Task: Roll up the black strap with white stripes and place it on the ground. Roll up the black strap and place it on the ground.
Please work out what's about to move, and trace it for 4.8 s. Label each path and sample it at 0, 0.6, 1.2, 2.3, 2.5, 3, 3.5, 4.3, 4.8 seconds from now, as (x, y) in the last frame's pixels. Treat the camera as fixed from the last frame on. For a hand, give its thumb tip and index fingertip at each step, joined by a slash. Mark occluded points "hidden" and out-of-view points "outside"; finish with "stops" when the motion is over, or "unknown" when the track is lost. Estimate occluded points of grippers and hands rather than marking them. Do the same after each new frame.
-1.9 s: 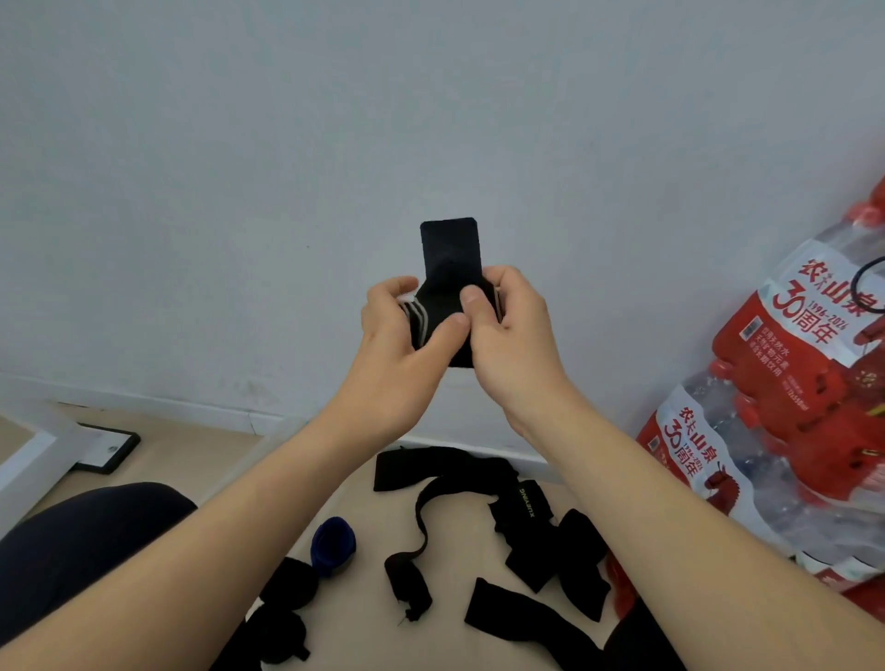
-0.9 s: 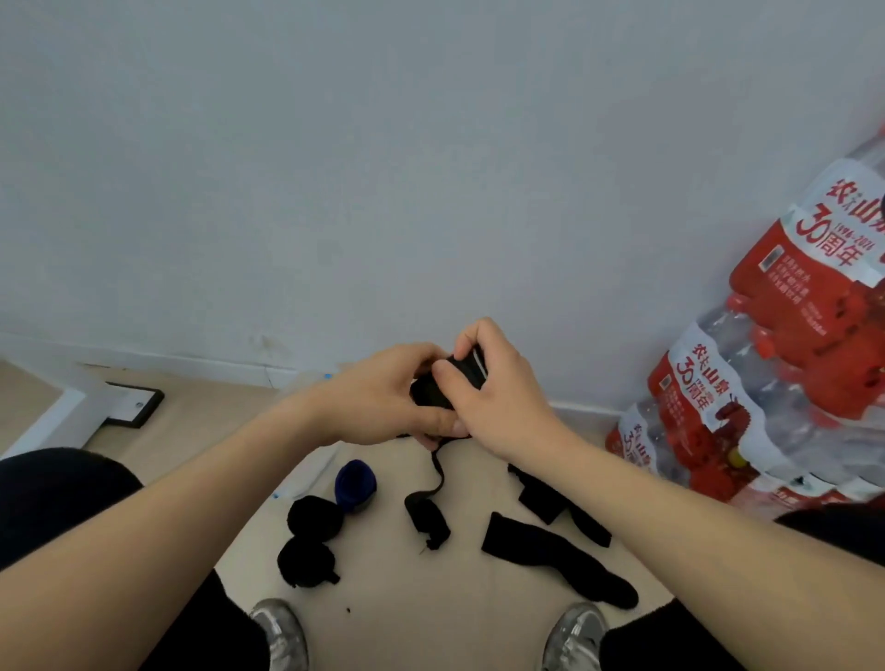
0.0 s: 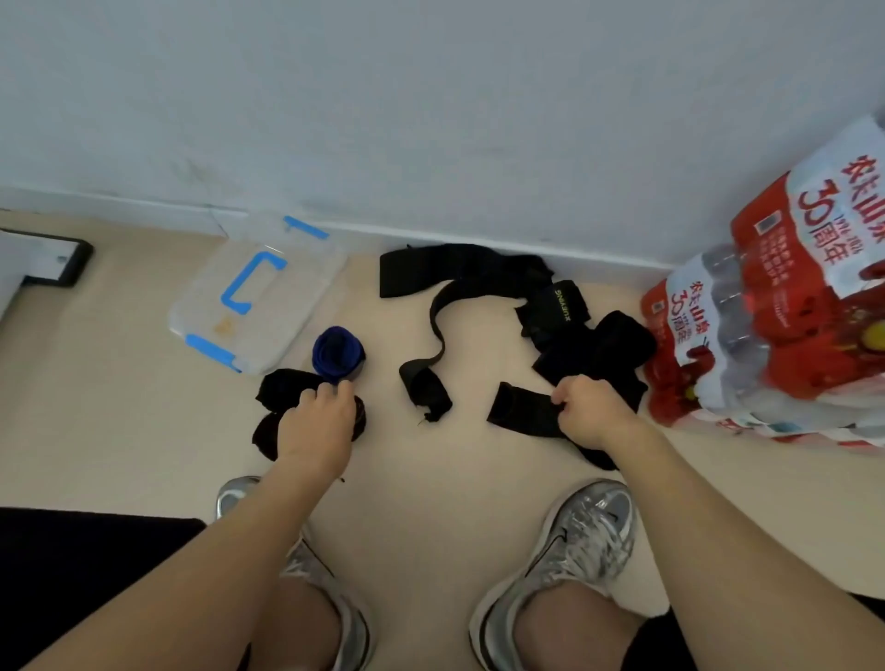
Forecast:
black strap with rounded tab: (553, 418) (527, 445) (467, 473) (431, 442) (432, 436) (391, 406) outside outside (302, 2)
black strap with rounded tab: (578, 351) (578, 351) (578, 351) (491, 391) (498, 360) (552, 248) outside outside outside
left hand: (344, 425)/(340, 396) (436, 434)/(432, 410) (443, 466)/(449, 439) (433, 413)/(423, 381) (437, 402)/(415, 330) (519, 193)/(503, 245) outside outside (437, 51)/outside
right hand: (566, 414)/(556, 399) (535, 416)/(538, 423) (452, 435)/(470, 492) (497, 395)/(486, 349) (509, 366)/(505, 307) (533, 162)/(507, 155) outside (509, 28)/outside outside

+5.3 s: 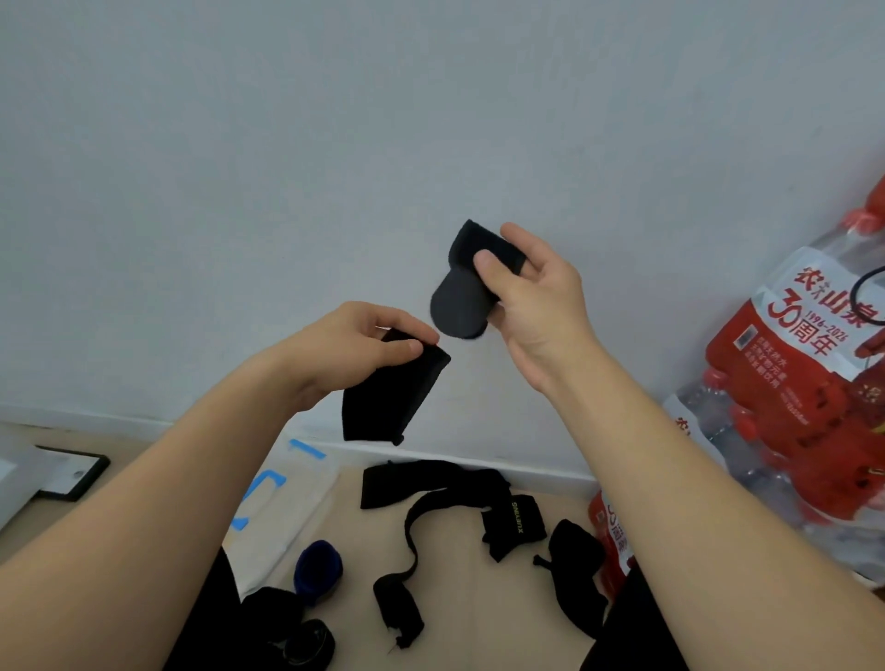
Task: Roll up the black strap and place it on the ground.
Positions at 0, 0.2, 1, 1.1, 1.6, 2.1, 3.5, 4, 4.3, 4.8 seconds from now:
black strap with rounded tab: (387, 394) (384, 394) (401, 396) (404, 406) (375, 400) (381, 365) (383, 456) (374, 491) (395, 459) (395, 550)
black strap with rounded tab: (480, 266) (478, 302) (463, 333) (460, 331) (468, 343) (507, 298) (489, 309) (436, 340) (424, 320) (435, 353)
left hand: (418, 343)/(433, 339) (418, 343)/(427, 332) (405, 327)/(438, 328) (421, 325)/(442, 318) (452, 331)/(429, 336) (430, 371)/(386, 395) (412, 348)/(424, 354) (428, 380)/(415, 330) (402, 316)/(429, 319) (431, 299)/(438, 308)
right hand: (479, 259)/(505, 233) (456, 296)/(492, 243) (432, 319)/(445, 285) (432, 313)/(444, 280) (443, 305)/(459, 271) (482, 282)/(494, 251) (511, 316)/(531, 323) (454, 329)/(451, 324) (446, 295)/(439, 294) (451, 279)/(450, 272)

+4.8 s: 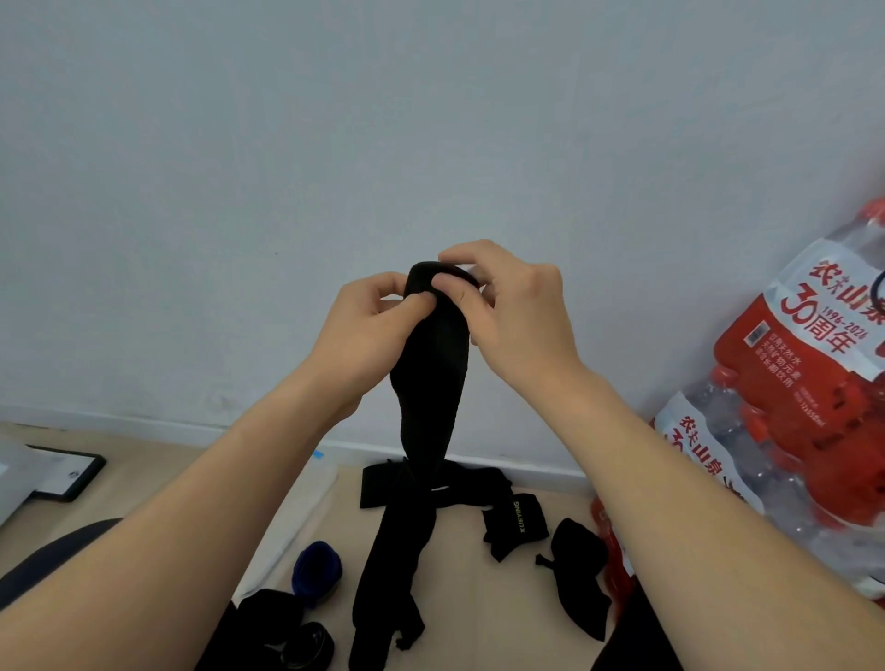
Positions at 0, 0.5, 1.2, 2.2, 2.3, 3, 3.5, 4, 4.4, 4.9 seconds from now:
black strap with rounded tab: (391, 560) (448, 500) (444, 522) (434, 510) (444, 523) (430, 508) (425, 536) (415, 519) (409, 517) (457, 534)
black strap with rounded tab: (433, 353) (429, 354) (422, 357) (430, 369) (430, 368) (439, 365) (429, 375) (421, 370) (421, 365) (428, 356)
left hand: (429, 296)/(436, 306) (417, 287)/(438, 309) (418, 302)/(434, 293) (426, 295)/(442, 298) (424, 309)/(442, 310) (431, 313)/(443, 312) (424, 316)/(431, 315) (420, 295)/(421, 321) (413, 280)/(427, 314) (413, 281)/(441, 281)
right hand: (449, 275)/(448, 268) (438, 298)/(430, 298) (446, 304)/(440, 295) (455, 306)/(444, 295) (458, 313)/(440, 303) (448, 305)/(449, 295) (438, 309)/(439, 308) (433, 311)/(434, 301) (434, 308)/(432, 293) (448, 268)/(410, 286)

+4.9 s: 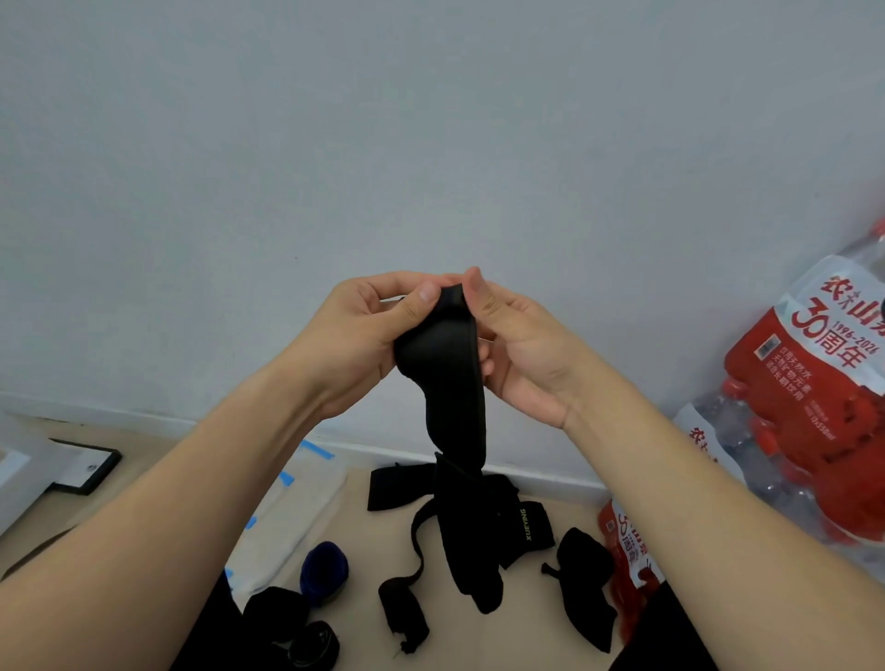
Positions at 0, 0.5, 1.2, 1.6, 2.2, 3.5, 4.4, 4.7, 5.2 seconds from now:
black strap with rounded tab: (469, 533) (425, 506) (442, 496) (420, 492) (453, 464) (449, 437) (431, 409) (430, 404) (428, 389)
black strap with rounded tab: (444, 360) (433, 358) (436, 354) (437, 353) (450, 349) (441, 323) (441, 295) (429, 305) hidden
left hand: (432, 287)/(458, 288) (435, 306)/(444, 295) (434, 299)/(446, 298) (434, 308)/(444, 295) (432, 308)/(448, 304) (430, 284)/(444, 308) (458, 326)/(449, 296) (449, 336)/(460, 326) (432, 302)/(437, 314)
right hand: (466, 275)/(428, 292) (456, 306)/(454, 295) (459, 306)/(458, 295) (459, 308)/(459, 301) (459, 301)/(464, 312) (452, 284)/(460, 292) (453, 272)/(460, 282) (441, 287)/(453, 293) (451, 295)/(459, 303)

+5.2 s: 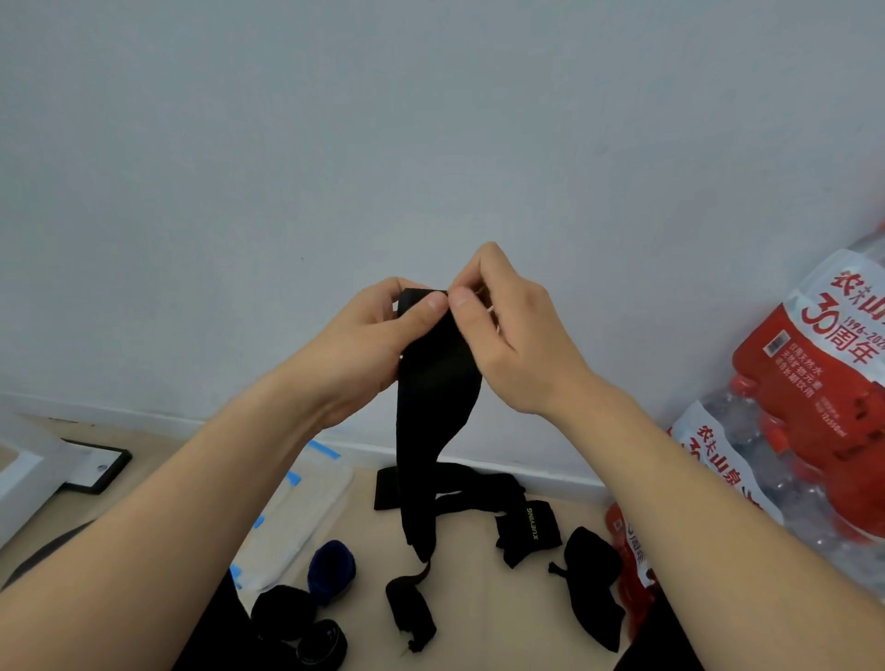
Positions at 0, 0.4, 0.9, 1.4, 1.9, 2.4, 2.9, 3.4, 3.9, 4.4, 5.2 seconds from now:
black strap with rounded tab: (434, 387) (430, 377) (418, 377) (436, 362) (428, 358) (423, 358) (455, 304) (463, 305) (442, 310) (444, 295) (481, 277)
left hand: (437, 300)/(443, 312) (431, 291)/(447, 305) (435, 291)/(456, 299) (444, 282)/(451, 310) (421, 280)/(431, 280) (417, 276)/(418, 292) (466, 323)/(468, 329) (465, 357)/(455, 302) (443, 326)/(448, 311) (447, 317)/(463, 308) (443, 279)/(472, 282)
right hand: (457, 293)/(465, 301) (456, 295)/(462, 299) (462, 278)/(468, 279) (459, 279)/(467, 295) (439, 312)/(446, 271) (476, 351)/(422, 311) (481, 282)/(475, 314) (483, 273)/(466, 291) (473, 287)/(456, 302) (468, 278)/(459, 294) (484, 265)/(486, 251)

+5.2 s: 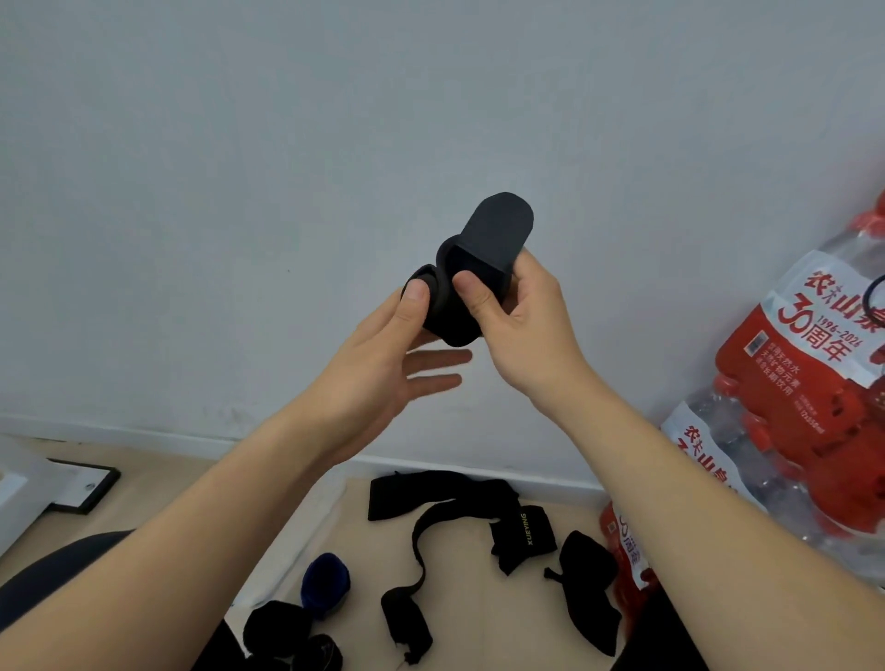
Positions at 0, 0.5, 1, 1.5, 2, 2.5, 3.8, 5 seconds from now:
black strap with rounded tab: (462, 286) (447, 281) (467, 282) (461, 298) (438, 295) (444, 313) (451, 360) (360, 640)
left hand: (423, 290)/(454, 291) (387, 263)/(400, 275) (429, 286)/(453, 306) (421, 291)/(442, 334) (421, 310)/(427, 309) (440, 334)/(418, 259) (439, 318)/(441, 372) (356, 637)/(353, 618)
right hand: (465, 275)/(467, 260) (464, 266)/(457, 246) (483, 254)/(486, 235) (468, 271)/(469, 257) (441, 281)/(439, 292) (459, 282)/(440, 291) (467, 321)/(475, 352) (565, 621)/(573, 602)

